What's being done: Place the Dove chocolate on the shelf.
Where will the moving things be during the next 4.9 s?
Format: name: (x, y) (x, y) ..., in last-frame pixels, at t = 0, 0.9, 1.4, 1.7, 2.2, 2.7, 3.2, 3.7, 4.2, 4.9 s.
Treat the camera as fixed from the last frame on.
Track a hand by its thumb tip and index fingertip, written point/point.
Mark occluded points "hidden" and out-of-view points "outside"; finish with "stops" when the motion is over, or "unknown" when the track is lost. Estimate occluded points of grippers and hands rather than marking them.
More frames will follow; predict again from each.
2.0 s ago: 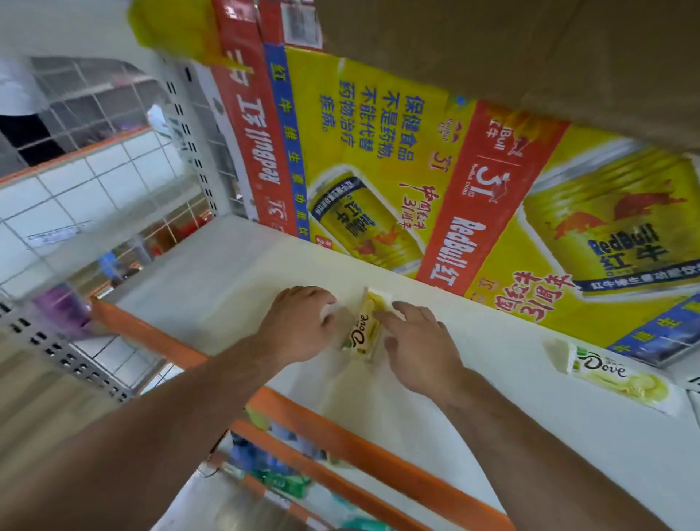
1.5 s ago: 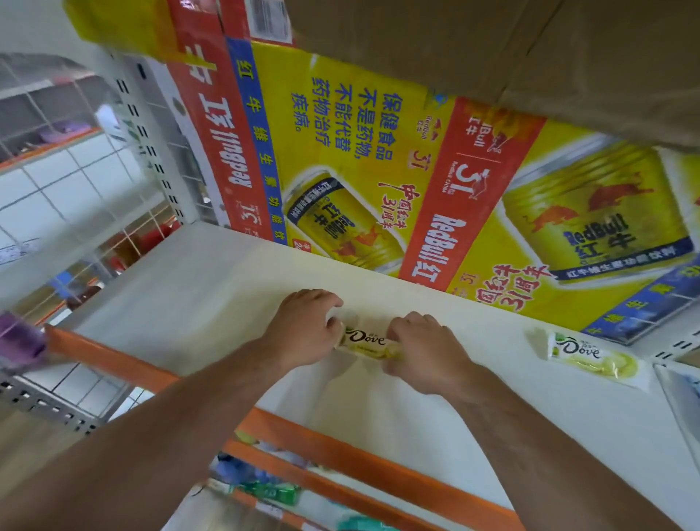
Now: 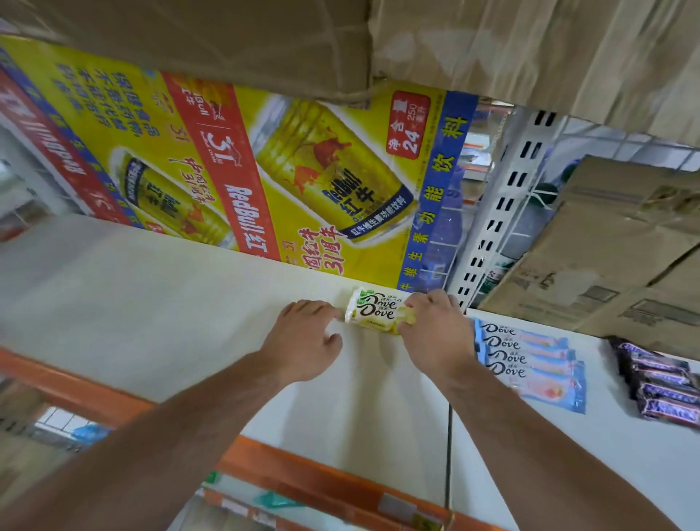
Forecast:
yellow Dove chocolate bar: (383, 314) (377, 317) (378, 334) (380, 333) (381, 334) (382, 334) (379, 303) (377, 290) stops
stack of yellow Dove bars: (385, 301) (378, 308) (379, 325) (381, 324) (383, 325) (383, 327) (380, 297) (379, 283) stops
left hand: (335, 335)/(340, 315) (347, 328)/(343, 286) (353, 339)/(359, 320) (352, 333)/(357, 318) (348, 332)/(356, 314) (351, 332)/(356, 318) (351, 296)/(353, 283) (351, 287)/(348, 268) (343, 287)/(333, 267) (447, 372)/(454, 343)
right hand: (404, 315)/(408, 300) (398, 331)/(404, 305) (392, 347)/(409, 322) (402, 343)/(411, 327) (400, 344)/(410, 328) (402, 345)/(404, 332) (406, 313)/(408, 301) (405, 297)/(413, 299) (407, 302)/(422, 294) (475, 388)/(482, 361)

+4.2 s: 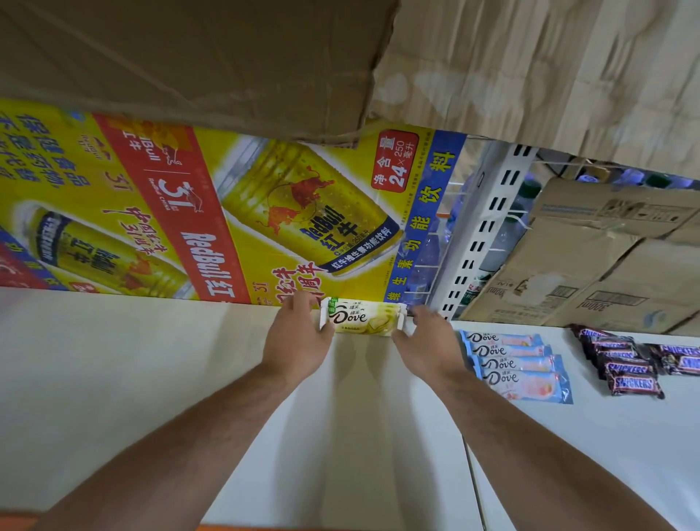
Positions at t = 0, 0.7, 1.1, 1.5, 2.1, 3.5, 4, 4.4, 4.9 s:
stack of blue Dove bars: (516, 365) (516, 365) (509, 361) (507, 368) (518, 377) (505, 340) (505, 330) stops
left hand: (330, 324)/(315, 304) (454, 395)/(452, 362) (518, 399)/(476, 325) (503, 400)/(469, 325) (503, 402)/(498, 367) (486, 352)/(477, 325) (483, 338)/(470, 317) (479, 348)/(478, 334) (477, 354)/(474, 338)
right hand: (397, 328)/(408, 316) (483, 405)/(481, 376) (522, 394)/(518, 336) (530, 397)/(515, 354) (547, 391)/(534, 357) (532, 352)/(527, 327) (523, 344)/(534, 330) (528, 340)/(547, 323) (535, 343)/(559, 337)

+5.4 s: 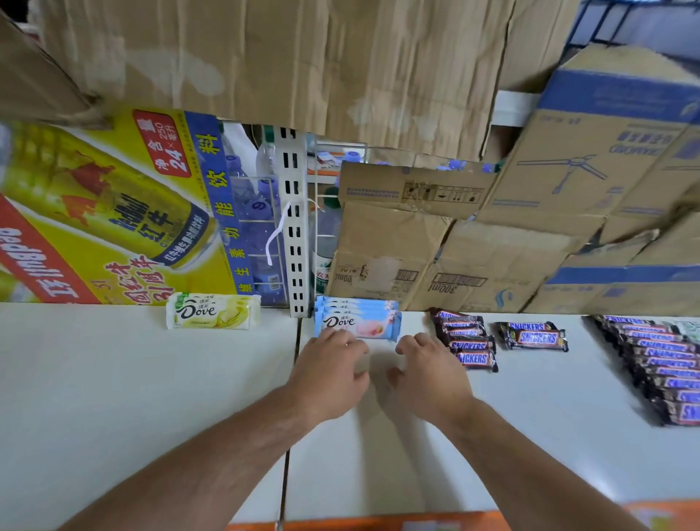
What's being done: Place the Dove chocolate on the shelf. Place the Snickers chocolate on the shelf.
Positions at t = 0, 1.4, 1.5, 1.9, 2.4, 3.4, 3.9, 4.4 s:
stack of small Snickers bars: (465, 338) (466, 352) (468, 353) (471, 357) (474, 355) (469, 361) stops
left hand: (367, 369)/(369, 348) (480, 385)/(443, 310) (482, 384)/(450, 318) (482, 388)/(456, 330) (479, 389)/(449, 323) (478, 387)/(468, 340) (486, 391)/(467, 348) (485, 383)/(464, 345)
right hand: (393, 369)/(400, 353) (475, 375)/(463, 341) (478, 378)/(461, 337) (485, 363)/(468, 335) (488, 379)/(474, 351) (472, 388)/(468, 339) (485, 388)/(469, 357) (484, 384)/(475, 336)

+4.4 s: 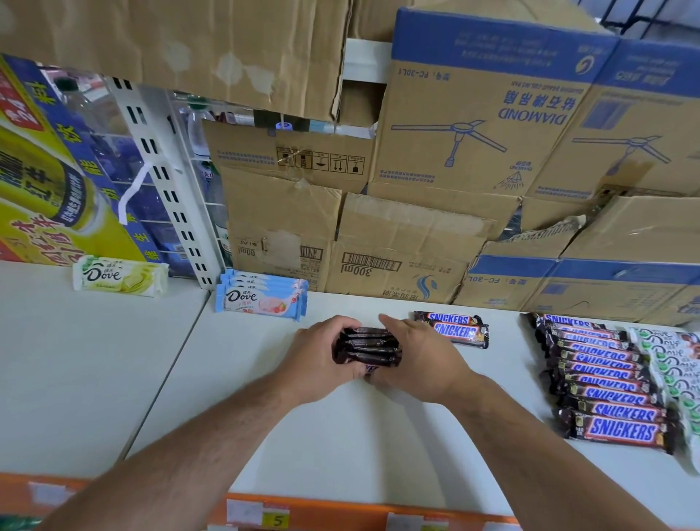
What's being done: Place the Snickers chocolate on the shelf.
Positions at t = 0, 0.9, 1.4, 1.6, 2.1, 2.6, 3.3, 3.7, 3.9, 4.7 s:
stack of small Snickers bars: (367, 348) (366, 311) (363, 304) (362, 303) (361, 305) stops
pair of Snickers bars: (452, 328) (452, 328) (452, 328) (452, 328) (452, 328) (452, 328) (452, 326) (443, 324) (443, 327) (445, 308)
left hand: (367, 371)/(360, 330) (358, 327)/(359, 293) (351, 311)/(349, 297) (346, 316)/(346, 306) (348, 314)/(353, 301) (368, 351)/(363, 340) (437, 344)/(427, 323) (445, 330)/(432, 299) (441, 335)/(436, 314) (431, 304)/(423, 290)
right hand: (368, 372)/(379, 323) (370, 329)/(371, 310) (367, 316)/(360, 285) (365, 316)/(376, 285) (371, 314)/(377, 301) (371, 361)/(384, 348) (466, 349)/(465, 336) (468, 332)/(463, 316) (467, 334)/(467, 319) (466, 309)/(468, 296)

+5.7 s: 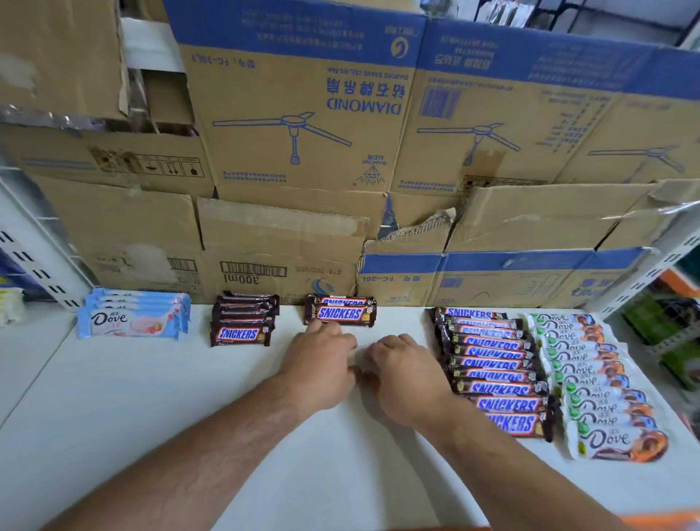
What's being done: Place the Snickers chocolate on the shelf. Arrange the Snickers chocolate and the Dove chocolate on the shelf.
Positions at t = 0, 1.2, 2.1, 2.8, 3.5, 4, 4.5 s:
row of large Snickers bars: (491, 368) (486, 371) (456, 383) (457, 365) (451, 363) (446, 361) (437, 344)
left hand: (359, 363)/(354, 345) (513, 429)/(493, 337) (479, 435)/(449, 320) (472, 414)/(458, 314) (435, 322)/(472, 332) (472, 400)/(443, 307) (453, 381)/(430, 296)
right hand: (363, 374)/(371, 366) (476, 320)/(478, 319) (456, 355)/(441, 333) (481, 312)/(458, 310) (476, 420)/(455, 310) (478, 419)/(452, 312) (464, 396)/(441, 298)

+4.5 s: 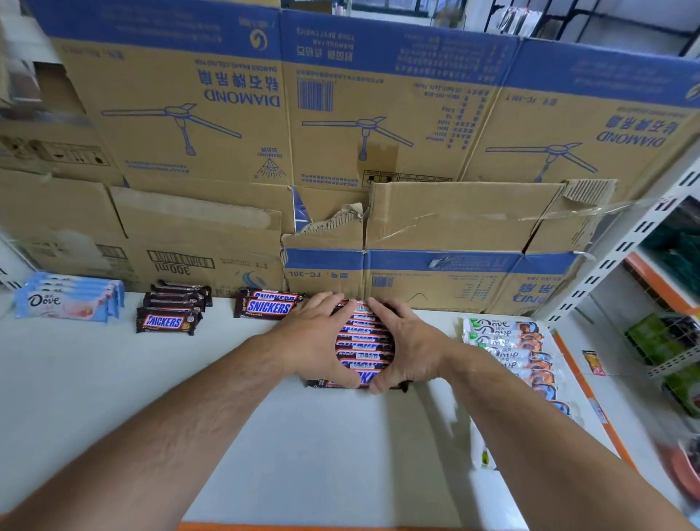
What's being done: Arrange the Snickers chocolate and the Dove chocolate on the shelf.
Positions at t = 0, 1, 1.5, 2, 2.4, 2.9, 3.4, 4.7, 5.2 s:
row of white Dove bars: (518, 381) (518, 381) (518, 381) (518, 381) (518, 381) (521, 399) (531, 410) (513, 395) (504, 392)
left hand: (361, 381)/(356, 294) (371, 385)/(353, 305) (335, 396)/(335, 304) (371, 407)/(377, 337) (455, 415)/(446, 342) (531, 463)/(512, 353) (534, 465)/(508, 341) (494, 463)/(484, 334) (481, 434)/(468, 332)
right hand: (369, 396)/(371, 297) (361, 388)/(379, 308) (373, 397)/(391, 322) (403, 410)/(406, 384) (472, 409)/(469, 385) (508, 342)/(508, 330) (503, 362)/(504, 348) (531, 441)/(512, 341) (540, 449)/(515, 341)

